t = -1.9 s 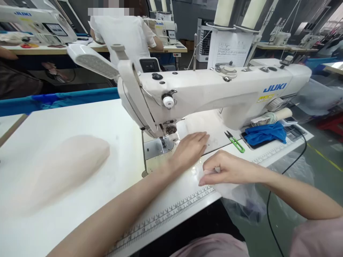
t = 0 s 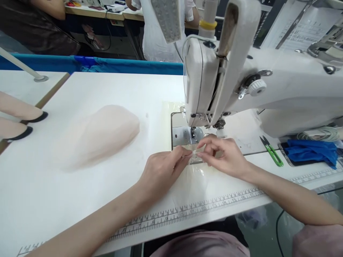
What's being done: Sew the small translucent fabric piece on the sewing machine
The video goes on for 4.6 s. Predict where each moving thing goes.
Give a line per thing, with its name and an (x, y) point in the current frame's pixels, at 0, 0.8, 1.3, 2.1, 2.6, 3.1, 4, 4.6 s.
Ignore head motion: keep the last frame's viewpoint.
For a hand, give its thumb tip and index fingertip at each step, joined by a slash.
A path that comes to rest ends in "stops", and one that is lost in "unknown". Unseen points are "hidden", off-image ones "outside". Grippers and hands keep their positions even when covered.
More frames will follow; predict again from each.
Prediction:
small translucent fabric piece: (192, 175) (194, 174) (194, 174) (194, 175) (195, 177) (195, 169) (199, 160) (197, 154)
left hand: (189, 156)/(188, 157) (189, 157)/(189, 159) (189, 158)/(189, 159) (191, 158)/(189, 160) (191, 160)/(195, 152) (189, 159)/(188, 160) (195, 161)/(199, 150) (193, 158)/(199, 145)
right hand: (198, 154)/(197, 151) (199, 158)/(197, 154) (199, 158)/(198, 154) (198, 161)/(195, 158) (202, 168)/(196, 172) (198, 155)/(194, 156) (210, 137)/(206, 129) (205, 145)/(198, 139)

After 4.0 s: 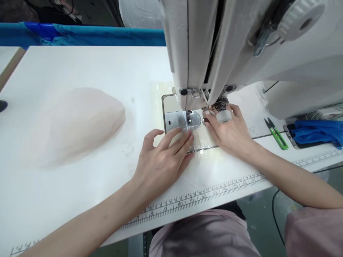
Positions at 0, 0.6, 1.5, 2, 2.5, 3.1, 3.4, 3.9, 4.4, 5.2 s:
small translucent fabric piece: (196, 148) (194, 143) (193, 138) (195, 149) (195, 136) (194, 140) (193, 134) (191, 133) (192, 129) (193, 124)
left hand: (192, 150)/(196, 138) (189, 147)/(197, 132) (189, 142)/(195, 128) (191, 160)/(191, 145) (184, 137)/(192, 129) (191, 143)/(186, 152) (187, 151)/(198, 144) (185, 153)/(197, 142) (184, 138)/(195, 127) (187, 124)/(190, 129)
right hand: (209, 122)/(204, 113) (203, 132)/(196, 125) (203, 127)/(195, 119) (207, 159)/(204, 154) (204, 141)/(200, 135) (205, 134)/(201, 139) (205, 142)/(202, 146) (205, 141)/(201, 146) (205, 126)/(198, 132) (200, 121)/(198, 123)

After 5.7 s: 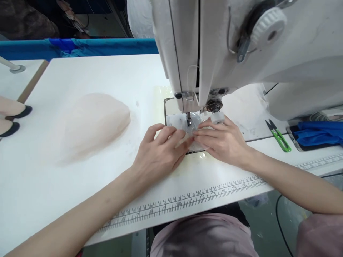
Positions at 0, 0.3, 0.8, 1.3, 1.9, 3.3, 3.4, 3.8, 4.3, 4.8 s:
small translucent fabric piece: (190, 133) (190, 130) (191, 128) (190, 126) (189, 126) (189, 130) (190, 130) (191, 128) stops
left hand: (186, 145)/(193, 141) (184, 145)/(195, 137) (184, 136)/(192, 129) (184, 136)/(191, 131) (183, 133)/(191, 127) (186, 140)/(192, 130) (188, 143)/(192, 132) (194, 147)/(197, 130) (195, 146)/(196, 130) (199, 157)/(195, 133)
right hand: (202, 136)/(196, 142) (202, 136)/(196, 142) (199, 130)/(195, 133) (199, 132)/(194, 133) (198, 131)/(194, 130) (204, 133)/(194, 132) (203, 132)/(195, 130) (203, 131)/(195, 127) (203, 131)/(196, 128) (204, 132)/(195, 131)

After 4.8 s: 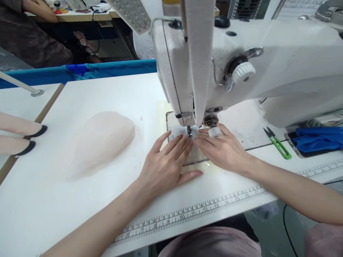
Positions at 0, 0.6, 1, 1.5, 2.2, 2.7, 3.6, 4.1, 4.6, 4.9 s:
left hand: (200, 168)/(197, 144) (187, 161)/(196, 149) (186, 146)/(192, 138) (188, 139)/(190, 138) (190, 138)/(189, 141) (194, 139)/(189, 139) (187, 155)/(196, 149) (186, 157)/(196, 146) (187, 155)/(194, 145) (187, 158)/(195, 148)
right hand: (205, 143)/(196, 142) (202, 151)/(199, 156) (198, 136)/(199, 140) (197, 133)/(195, 134) (196, 134)/(193, 133) (196, 133)/(194, 133) (204, 153)/(198, 157) (201, 153)/(199, 158) (202, 150)/(197, 154) (202, 151)/(196, 153)

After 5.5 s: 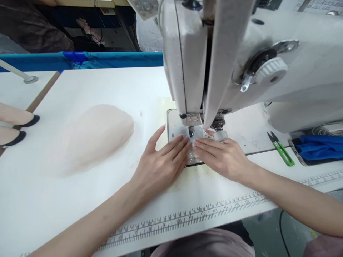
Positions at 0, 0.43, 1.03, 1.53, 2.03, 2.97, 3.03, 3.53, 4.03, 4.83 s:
small translucent fabric piece: (191, 141) (191, 140) (191, 139) (190, 136) (188, 136) (188, 156) (188, 158) (188, 165) (187, 175) (188, 178)
left hand: (188, 158)/(196, 147) (189, 163)/(196, 149) (190, 160)/(194, 146) (191, 153)/(194, 137) (184, 148)/(184, 134) (181, 152)/(180, 154) (180, 150)/(178, 152) (186, 158)/(182, 161) (179, 163)/(182, 164) (175, 161)/(178, 167)
right hand: (203, 151)/(195, 151) (198, 155)/(195, 149) (197, 152)/(196, 144) (197, 147)/(196, 140) (201, 147)/(198, 141) (193, 174)/(183, 143) (191, 176)/(182, 145) (193, 166)/(187, 155) (195, 161)/(191, 157) (198, 162)/(192, 156)

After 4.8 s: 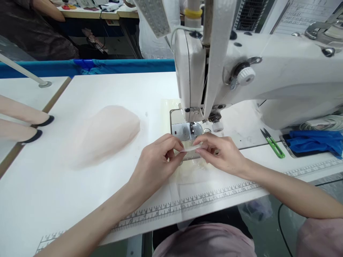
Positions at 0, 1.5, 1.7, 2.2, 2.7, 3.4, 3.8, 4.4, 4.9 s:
small translucent fabric piece: (190, 166) (191, 172) (191, 172) (196, 176) (201, 187) (198, 157) (196, 153) (196, 148) (196, 145)
left hand: (178, 152)/(181, 156) (184, 154)/(186, 160) (183, 154)/(185, 159) (189, 156)/(194, 153) (199, 169)/(198, 174) (192, 159)/(197, 153) (194, 158)/(201, 148) (193, 155)/(200, 143) (195, 153)/(197, 139)
right hand: (198, 152)/(193, 147) (199, 152)/(194, 154) (198, 152)/(192, 154) (205, 154)/(201, 156) (203, 165)/(204, 170) (198, 140)/(198, 144) (210, 133)/(213, 130) (201, 141)/(199, 135) (202, 137)/(196, 129)

